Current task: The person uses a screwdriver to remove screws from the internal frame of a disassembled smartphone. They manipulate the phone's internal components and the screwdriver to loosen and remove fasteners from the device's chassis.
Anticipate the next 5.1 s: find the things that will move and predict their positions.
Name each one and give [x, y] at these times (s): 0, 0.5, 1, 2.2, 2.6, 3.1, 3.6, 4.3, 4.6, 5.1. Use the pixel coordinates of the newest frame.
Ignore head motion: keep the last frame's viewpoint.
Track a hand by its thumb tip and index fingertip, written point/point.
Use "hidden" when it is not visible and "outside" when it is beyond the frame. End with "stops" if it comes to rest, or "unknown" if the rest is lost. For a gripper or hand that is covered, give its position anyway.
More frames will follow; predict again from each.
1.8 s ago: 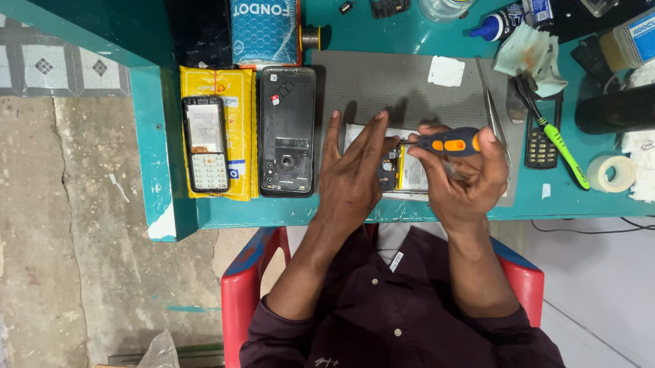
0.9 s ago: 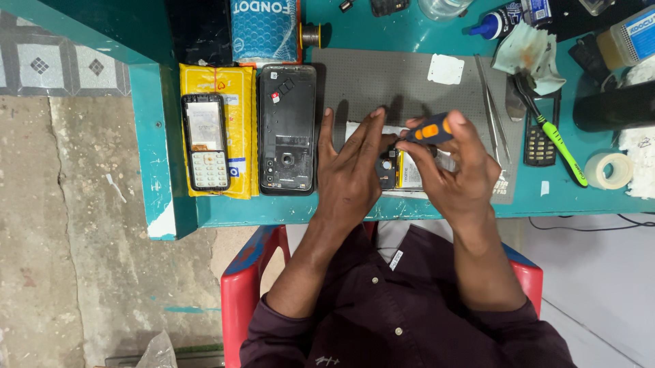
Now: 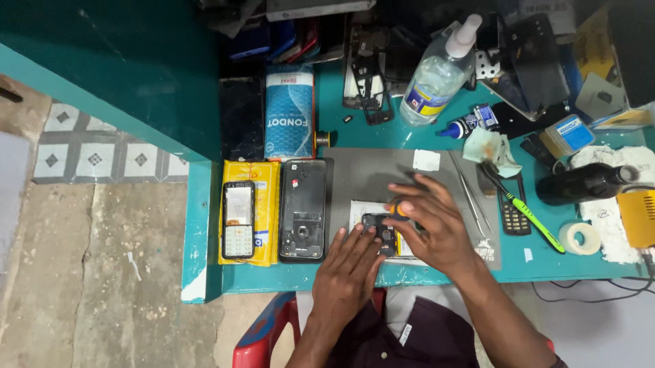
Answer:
left hand: [381, 258]/[378, 239] [382, 260]/[380, 243] [382, 258]/[380, 241] [383, 258]/[380, 241] [382, 258]/[379, 241] [381, 258]/[379, 241] [387, 261]/[378, 241] [388, 261]/[378, 239] [388, 259]/[378, 239] [299, 219]/[303, 210]
right hand: [384, 225]/[402, 203] [384, 237]/[405, 199] [395, 226]/[402, 200] [392, 236]/[405, 196] [400, 231]/[398, 204] [392, 222]/[408, 198] [397, 223]/[417, 189] [395, 212]/[407, 190] [394, 214]/[405, 194] [402, 209]/[420, 189]

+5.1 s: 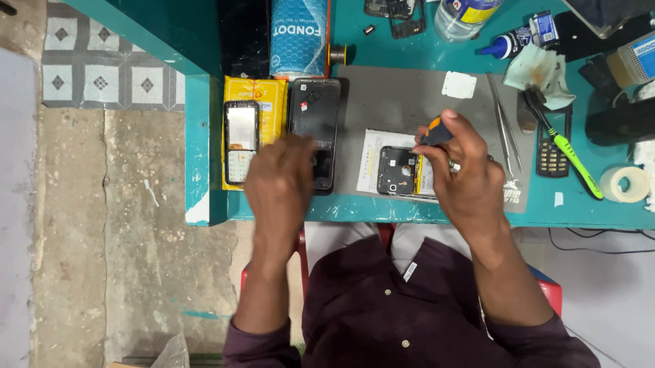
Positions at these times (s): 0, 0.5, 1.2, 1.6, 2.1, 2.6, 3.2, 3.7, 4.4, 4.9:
black and orange screwdriver: [435, 133] [420, 149] [536, 212] [502, 256] [508, 268] [506, 266] [502, 268] [500, 251] [452, 196] [445, 195]
left hand: [307, 152]/[313, 142] [300, 133]/[300, 129] [371, 190]/[372, 193] [396, 202]/[401, 211] [406, 209]/[406, 214] [408, 207]/[409, 213] [402, 205]/[408, 211] [409, 206]/[411, 209] [392, 203]/[403, 192] [391, 201]/[406, 192]
right hand: [425, 144]/[452, 116] [413, 155]/[432, 140] [539, 250]/[586, 206] [593, 279]/[492, 237] [606, 310]/[505, 247] [601, 303]/[484, 242] [597, 306]/[470, 243] [584, 271]/[475, 239] [434, 200]/[477, 182] [430, 199]/[468, 178]

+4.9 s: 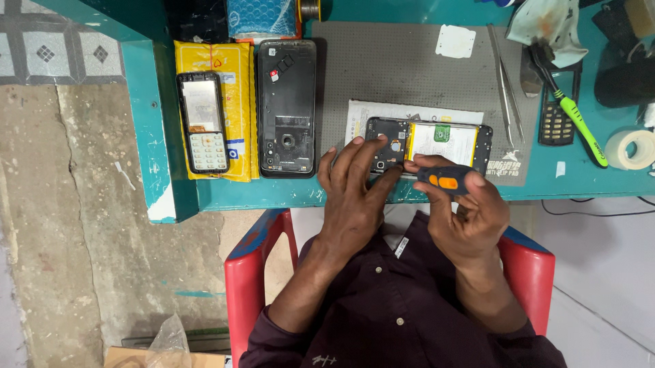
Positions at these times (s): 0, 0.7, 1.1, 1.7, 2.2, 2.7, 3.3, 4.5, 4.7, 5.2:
black and orange screwdriver: [442, 180] [423, 165] [417, 163] [425, 165] [415, 168] [429, 167] [418, 167] [426, 167] stops
left hand: [382, 180]/[398, 170] [391, 178]/[382, 161] [393, 175]/[383, 160] [394, 173]/[384, 157] [393, 173]/[382, 157] [393, 174]/[383, 158] [383, 173]/[385, 156] [389, 175]/[386, 156] [387, 174]/[386, 154] [386, 171]/[384, 153]
right hand: [425, 181]/[471, 165] [399, 181]/[434, 153] [401, 171]/[421, 155] [395, 188]/[433, 153] [398, 175]/[416, 160] [397, 192]/[432, 157] [398, 177]/[424, 159] [406, 177]/[431, 144] [406, 181]/[423, 157] [392, 183]/[423, 159]

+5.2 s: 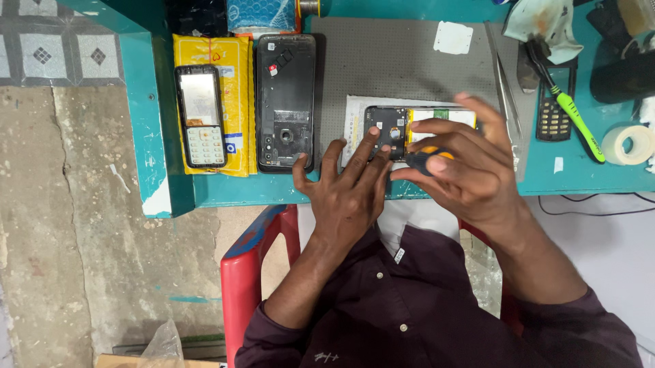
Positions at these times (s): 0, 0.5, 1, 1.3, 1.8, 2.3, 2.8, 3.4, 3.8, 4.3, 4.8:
black and orange screwdriver: [425, 160] [420, 156] [506, 150] [554, 146] [556, 150] [527, 169] [504, 196] [486, 199] [466, 146] [427, 115] [412, 109]
left hand: [386, 166]/[384, 148] [381, 167]/[385, 149] [311, 154]/[320, 140] [261, 116]/[267, 106] [266, 103]/[269, 95] [364, 156]/[373, 150] [388, 180]/[382, 162] [390, 184]/[378, 168] [382, 161]/[383, 143] [361, 134]/[366, 107] [354, 141]/[358, 104]
right hand: [393, 176]/[426, 147] [419, 162]/[415, 153] [475, 148]/[552, 146] [521, 141]/[619, 140] [521, 147]/[627, 152] [486, 165]/[602, 166] [474, 209]/[559, 188] [451, 210]/[538, 188] [435, 154]/[522, 143] [405, 121]/[458, 97] [391, 122]/[434, 91]

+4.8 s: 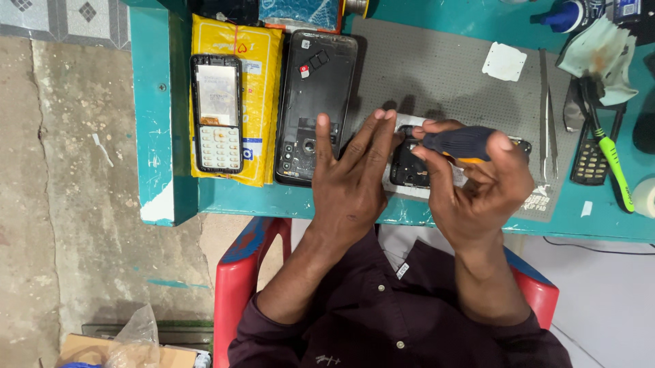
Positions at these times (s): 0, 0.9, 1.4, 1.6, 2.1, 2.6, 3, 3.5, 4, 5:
black and orange screwdriver: [455, 143] [434, 130] [434, 130] [437, 126] [428, 125] [430, 125] [433, 111] [431, 133] [421, 147] [432, 132]
left hand: [374, 155]/[388, 119] [409, 176]/[367, 113] [409, 176]/[370, 115] [409, 176]/[372, 115] [420, 189]/[370, 111] [421, 187]/[370, 109] stops
right hand: [423, 146]/[494, 137] [418, 139]/[452, 107] [389, 150]/[450, 111] [390, 146]/[458, 105] [397, 155]/[441, 108] [407, 161]/[443, 108] [412, 152]/[446, 98] [404, 163]/[434, 119] [407, 158]/[434, 131] [411, 166]/[445, 114]

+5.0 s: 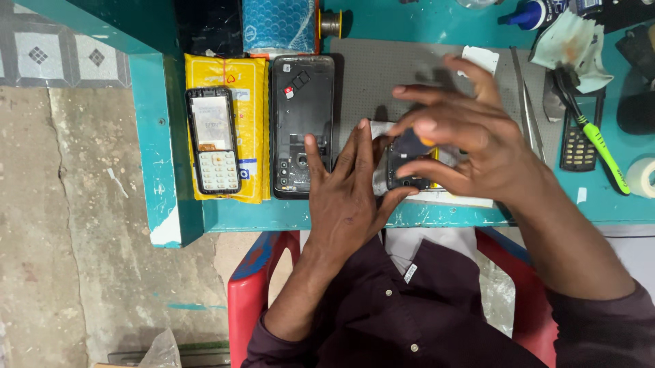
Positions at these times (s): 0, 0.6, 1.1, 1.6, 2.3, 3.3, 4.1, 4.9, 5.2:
black and orange screwdriver: [413, 142] [424, 133] [419, 145] [411, 147] [406, 137] [418, 139] [512, 151] [509, 249] [503, 250]
left hand: [417, 191]/[361, 125] [417, 195]/[362, 128] [416, 193]/[358, 125] [416, 192]/[359, 125] [415, 192]/[362, 126] [283, 118]/[278, 110] [346, 188]/[348, 182] [394, 212]/[405, 208] [393, 208]/[406, 206]
right hand: [400, 175]/[418, 126] [395, 171]/[423, 121] [404, 171]/[419, 128] [404, 164]/[411, 138] [388, 161]/[414, 120] [394, 149]/[441, 125] [460, 168]/[570, 147] [459, 231]/[578, 276] [525, 279]/[511, 228]

